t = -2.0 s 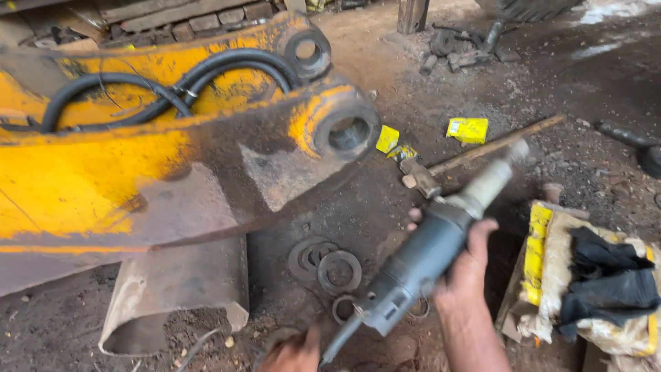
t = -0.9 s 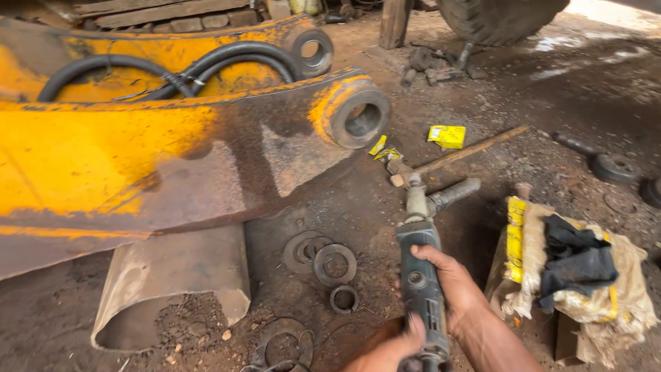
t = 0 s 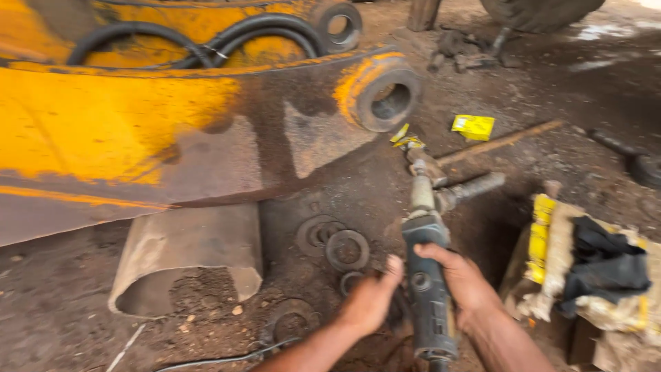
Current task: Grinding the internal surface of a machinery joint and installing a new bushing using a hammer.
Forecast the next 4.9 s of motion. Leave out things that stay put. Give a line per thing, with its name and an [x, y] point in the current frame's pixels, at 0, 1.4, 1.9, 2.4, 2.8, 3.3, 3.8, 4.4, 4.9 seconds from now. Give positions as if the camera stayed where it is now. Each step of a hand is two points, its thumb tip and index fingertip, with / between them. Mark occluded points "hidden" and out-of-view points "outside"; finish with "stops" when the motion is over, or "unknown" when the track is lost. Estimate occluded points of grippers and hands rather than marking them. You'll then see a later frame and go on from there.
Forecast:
dark teal corded die grinder: [427, 260] [477, 225] [462, 210] [471, 208] [492, 204] [464, 193] [460, 189] [461, 188] [468, 181]
left hand: [395, 261]/[398, 293] [459, 137]/[458, 145] [442, 131]/[433, 137] [446, 122]/[438, 130] [466, 121]/[462, 130] [449, 116]/[444, 122] [437, 112]/[440, 121] [428, 118]/[436, 128] [440, 120]/[439, 132]
right hand: [419, 249]/[414, 264] [550, 357]/[536, 264] [510, 366]/[526, 250] [526, 358]/[539, 255] [544, 351]/[561, 260] [492, 300]/[520, 240] [490, 282]/[517, 225] [505, 285]/[517, 234] [547, 262]/[541, 222]

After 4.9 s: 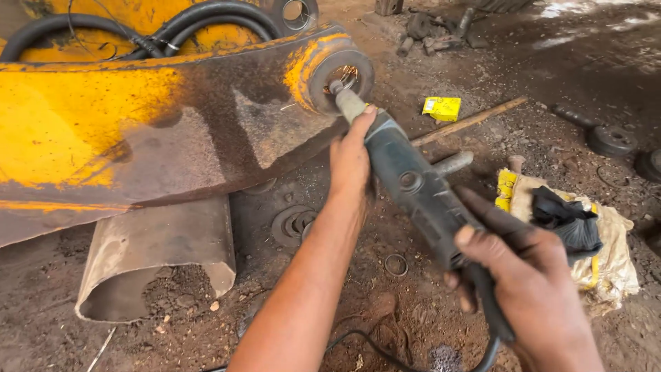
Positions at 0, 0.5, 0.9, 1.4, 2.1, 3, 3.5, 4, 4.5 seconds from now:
dark teal corded die grinder: [401, 165] [401, 165] [386, 164] [395, 157] [402, 151] [390, 180] [375, 166] [360, 162] [417, 179]
left hand: [371, 108]/[377, 119] [364, 109]/[370, 119] [356, 107]/[367, 115] [363, 100]/[372, 108] [375, 103]/[377, 114] [375, 120]/[370, 124] [361, 107]/[372, 118] [351, 101]/[364, 110] [386, 119]/[395, 128]
right hand: [468, 236]/[468, 200] [457, 227]/[454, 195] [438, 220]/[437, 188] [452, 209]/[444, 182] [489, 179]/[460, 178] [441, 243]/[429, 207] [418, 236]/[416, 200] [396, 237]/[403, 196] [510, 247]/[468, 224]

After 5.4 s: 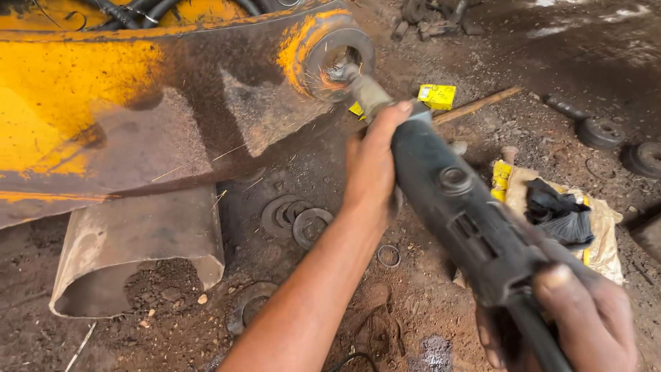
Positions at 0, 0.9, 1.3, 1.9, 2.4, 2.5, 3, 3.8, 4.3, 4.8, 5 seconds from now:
dark teal corded die grinder: [434, 176] [441, 187] [426, 184] [409, 179] [448, 168] [443, 170] [427, 176] [442, 191] [432, 187] [431, 182] [420, 176]
left hand: [399, 110]/[408, 120] [399, 114]/[408, 116] [392, 116]/[390, 123] [387, 112]/[395, 115] [406, 108]/[413, 113] [404, 108]/[409, 114] [391, 111]/[397, 118] [409, 121]/[411, 132] [402, 115]/[408, 128] [399, 113]/[397, 120] [392, 110]/[394, 120]
right hand: [543, 274]/[507, 236] [559, 275]/[531, 231] [517, 286]/[510, 236] [486, 283]/[482, 240] [571, 240]/[517, 209] [568, 241]/[510, 207] [536, 250]/[492, 219] [557, 268]/[513, 234] [543, 271]/[504, 243] [530, 260]/[489, 230] [523, 247]/[474, 228]

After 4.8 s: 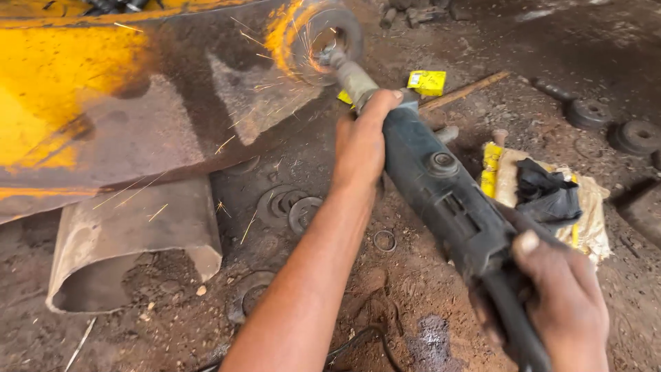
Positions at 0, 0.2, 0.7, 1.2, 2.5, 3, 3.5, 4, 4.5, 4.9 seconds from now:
dark teal corded die grinder: [423, 163] [412, 158] [405, 157] [397, 161] [420, 165] [400, 152] [402, 145] [411, 150] [420, 126] [424, 123]
left hand: [390, 94]/[389, 103] [383, 92]/[386, 104] [378, 91]/[389, 94] [375, 89]/[391, 101] [389, 92]/[403, 97] [377, 89]/[388, 98] [373, 83]/[374, 92] [381, 91]/[370, 98] [392, 82]/[373, 94] [392, 76]/[391, 85]
right hand: [520, 236]/[481, 210] [514, 224]/[466, 209] [495, 230]/[468, 215] [465, 246]/[457, 202] [498, 269]/[488, 224] [495, 222]/[467, 194] [500, 198]/[445, 199] [483, 208]/[433, 184] [505, 157]/[452, 159] [511, 150]/[455, 149]

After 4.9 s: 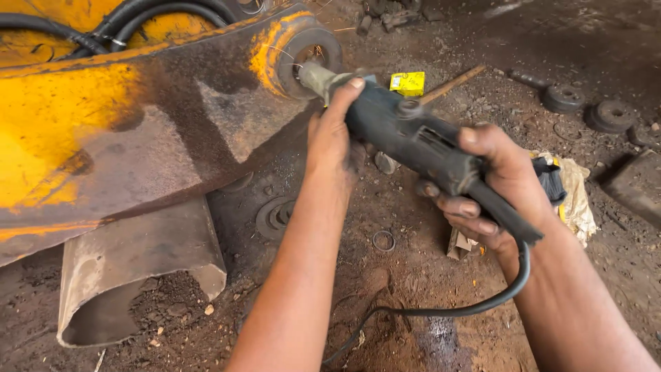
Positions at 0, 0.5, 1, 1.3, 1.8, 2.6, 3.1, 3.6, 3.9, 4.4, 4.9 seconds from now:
dark teal corded die grinder: [388, 122] [387, 135] [384, 148] [382, 147] [396, 147] [388, 152] [389, 150] [373, 146] [377, 148] [378, 149] [380, 138]
left hand: [352, 81]/[356, 89] [354, 94]/[348, 96] [355, 104]/[356, 99] [352, 105]/[355, 101] [360, 106]/[367, 110] [353, 110]/[362, 114] [361, 106]/[359, 109] [350, 101]/[345, 100] [352, 100]/[351, 102] [356, 106]/[355, 105] [354, 99]/[341, 95]
right hand: [465, 138]/[419, 142] [459, 177]/[418, 164] [459, 194]/[417, 177] [454, 199]/[428, 205] [470, 203]/[433, 191] [451, 217]/[422, 171] [446, 208]/[415, 169] [428, 207]/[402, 163] [432, 209]/[411, 153] [434, 210]/[409, 158] [434, 195]/[402, 146]

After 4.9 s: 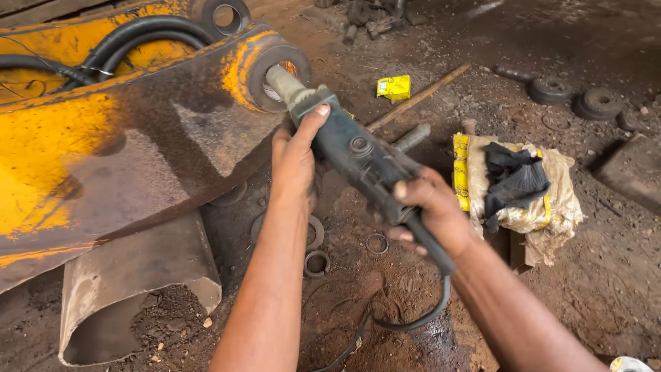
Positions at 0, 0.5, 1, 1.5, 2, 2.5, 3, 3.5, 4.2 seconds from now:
dark teal corded die grinder: [348, 145] [355, 144] [351, 135] [363, 140] [357, 143] [337, 134] [326, 150] [299, 150] [273, 154]
left hand: [321, 111]/[314, 108] [327, 115]/[327, 115] [321, 106]/[330, 114] [328, 113]/[336, 123] [321, 113]/[334, 123] [300, 111]/[315, 119] [290, 107]/[314, 112] [271, 107]/[306, 115] [253, 105]/[286, 112]
right hand: [395, 194]/[371, 151] [414, 185]/[386, 153] [405, 158]/[384, 180] [435, 162]/[408, 177] [416, 169]/[398, 177] [394, 148]/[373, 171] [357, 199]/[357, 167] [304, 221]/[335, 158] [254, 231]/[292, 176]

